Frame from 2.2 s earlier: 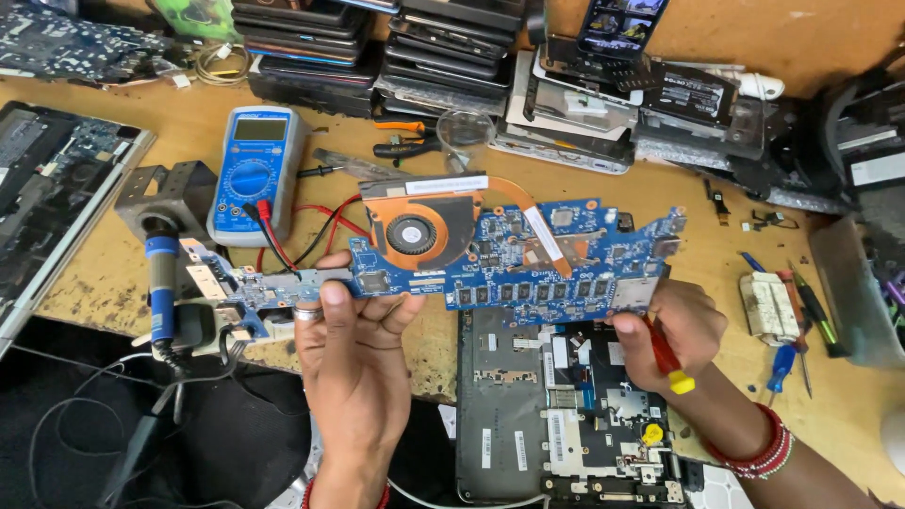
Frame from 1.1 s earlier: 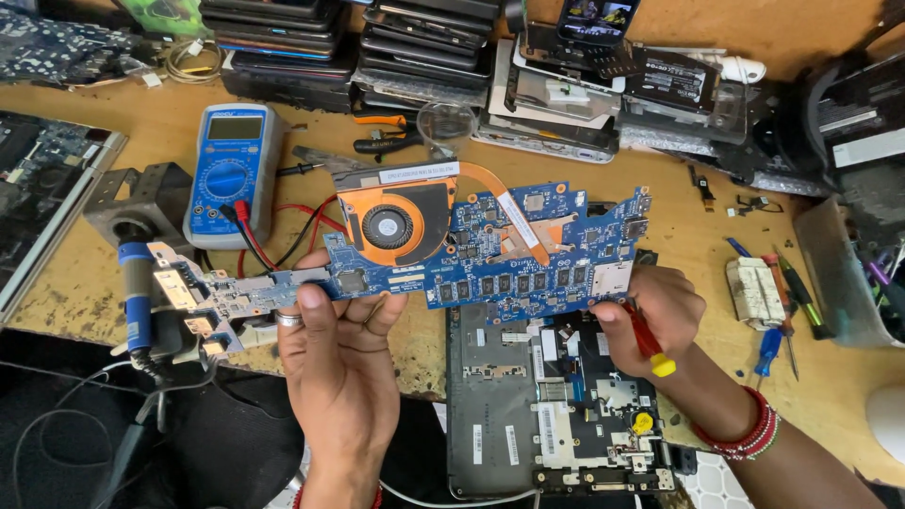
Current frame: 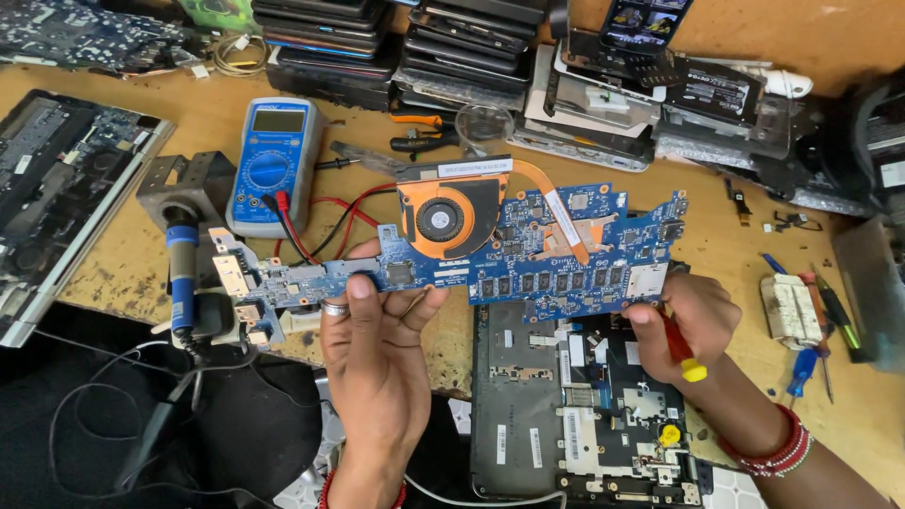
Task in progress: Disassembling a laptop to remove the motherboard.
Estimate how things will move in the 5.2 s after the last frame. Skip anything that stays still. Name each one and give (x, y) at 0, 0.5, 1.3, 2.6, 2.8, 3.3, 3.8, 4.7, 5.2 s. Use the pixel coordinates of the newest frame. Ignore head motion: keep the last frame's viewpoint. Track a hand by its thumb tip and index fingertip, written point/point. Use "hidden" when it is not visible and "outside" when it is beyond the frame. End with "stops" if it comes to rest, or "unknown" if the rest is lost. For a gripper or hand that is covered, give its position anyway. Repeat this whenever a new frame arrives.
blue laptop motherboard with cooling fan: (475, 259) (478, 259) (479, 260) (478, 252) (481, 251) (452, 250) (458, 251) (445, 256) (456, 252)
red screwdriver with yellow cap: (680, 346) (675, 344) (673, 343) (677, 339) (678, 335) (689, 332) (688, 334) (667, 338) (668, 327)
left hand: (356, 285)/(376, 248) (356, 287)/(381, 246) (354, 288)/(384, 247) (347, 292)/(376, 247) (350, 295)/(374, 248) (330, 291)/(351, 244) (335, 288)/(356, 243) (314, 287)/(346, 237) (332, 288)/(355, 244)
right hand: (630, 305)/(640, 305) (623, 301)/(635, 304) (623, 296)/(629, 296) (637, 283)/(623, 282) (637, 273)/(624, 287) (656, 266)/(641, 288) (652, 267)/(640, 292) (617, 286)/(618, 305) (624, 271)/(618, 288)

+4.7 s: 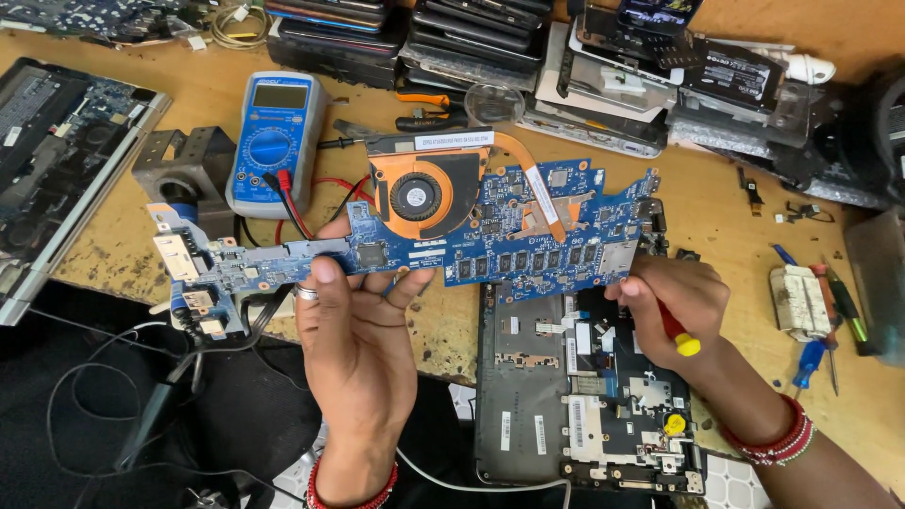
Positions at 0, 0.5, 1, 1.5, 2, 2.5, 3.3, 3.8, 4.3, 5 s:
blue laptop motherboard with cooling fan: (450, 238) (461, 234) (459, 221) (459, 220) (463, 222) (466, 225) (480, 244) (484, 247) (487, 251) (489, 252)
red screwdriver with yellow cap: (674, 327) (675, 316) (679, 298) (702, 267) (686, 270) (684, 272) (685, 280) (681, 287) (687, 291) (686, 296)
left hand: (314, 267)/(347, 216) (332, 268)/(356, 224) (339, 270)/(360, 217) (338, 268)/(361, 213) (342, 270)/(365, 220) (346, 268)/(371, 217) (353, 268)/(377, 226) (354, 269)/(380, 228) stops
right hand: (625, 273)/(625, 292) (633, 257)/(626, 275) (642, 240)/(631, 244) (677, 216)/(657, 237) (651, 222)/(645, 239) (641, 224)/(646, 241) (635, 246)/(642, 249) (631, 254)/(641, 261) (623, 262)/(633, 250) (619, 268)/(627, 251)

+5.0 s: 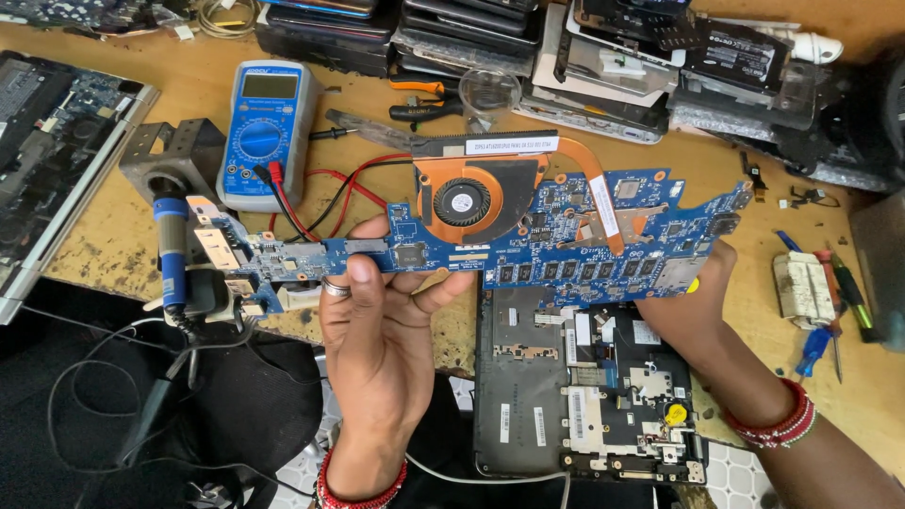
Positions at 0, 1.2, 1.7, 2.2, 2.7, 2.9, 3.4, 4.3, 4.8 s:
blue laptop motherboard with cooling fan: (491, 245) (488, 245) (487, 245) (488, 240) (492, 241) (493, 243) (497, 253) (507, 267) (511, 269)
left hand: (356, 264)/(384, 224) (357, 265)/(382, 223) (357, 265)/(382, 223) (359, 263)/(388, 219) (360, 265)/(389, 217) (361, 264)/(389, 219) (364, 265)/(389, 228) (358, 282)/(392, 252) (362, 288)/(395, 257)
right hand: (622, 259)/(631, 241) (616, 272)/(638, 243) (615, 276)/(648, 240) (632, 243)/(642, 231) (619, 253)/(633, 233) (616, 263)/(636, 239) (619, 275)/(626, 241) (614, 268)/(612, 229) (628, 255)/(612, 213)

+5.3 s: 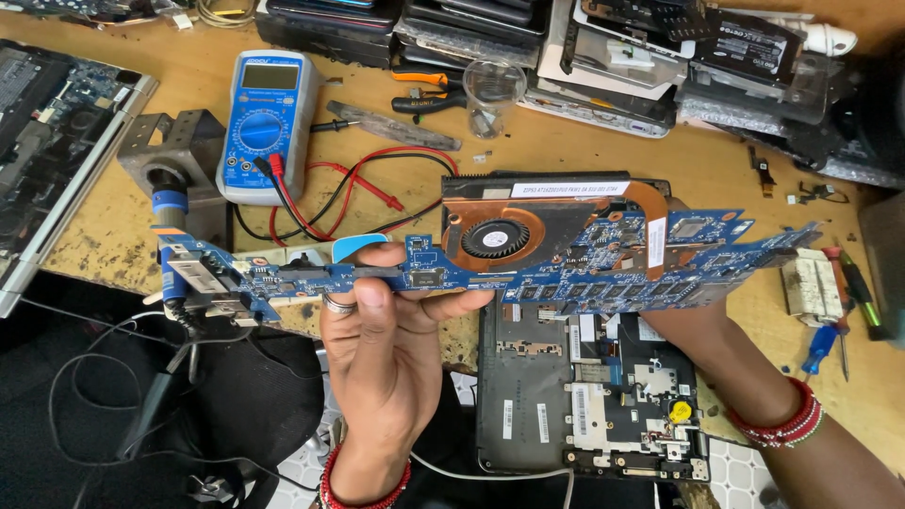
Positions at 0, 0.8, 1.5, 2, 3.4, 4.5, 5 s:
blue laptop motherboard with cooling fan: (519, 273) (518, 270) (515, 265) (515, 266) (518, 264) (516, 257) (493, 247)
left hand: (363, 292)/(400, 261) (365, 287)/(399, 258) (363, 282)/(397, 253) (361, 283)/(395, 254) (367, 281)/(398, 246) (366, 275)/(401, 242) (351, 271)/(379, 233)
right hand: (645, 251)/(624, 208) (657, 234)/(623, 201) (635, 302)/(612, 273) (651, 243)/(616, 206) (651, 235)/(616, 197) (611, 276)/(622, 242) (659, 253)/(654, 247)

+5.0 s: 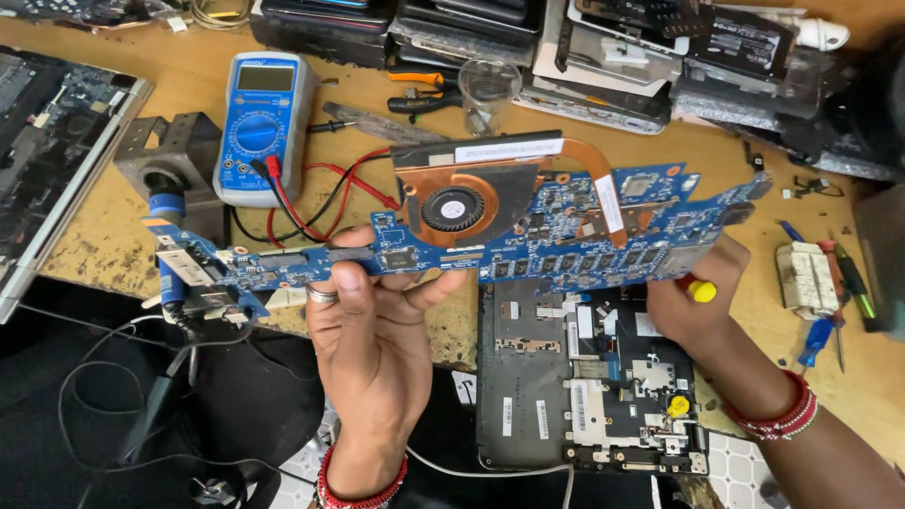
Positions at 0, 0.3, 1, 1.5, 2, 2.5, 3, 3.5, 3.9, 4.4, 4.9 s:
blue laptop motherboard with cooling fan: (484, 246) (435, 223) (458, 223) (466, 222) (460, 223) stops
left hand: (344, 272)/(371, 234) (299, 267)/(322, 224) (320, 263)/(346, 224) (324, 260)/(354, 219) (324, 258)/(349, 217) stops
right hand: (651, 250)/(646, 243) (655, 239)/(643, 244) (638, 232)/(630, 235) (640, 239)/(640, 221) (645, 245)/(638, 224) (646, 246)/(635, 222) (642, 246)/(634, 224) (641, 247)/(631, 228) (639, 249)/(628, 228) (639, 249)/(627, 226) (635, 247)/(620, 233)

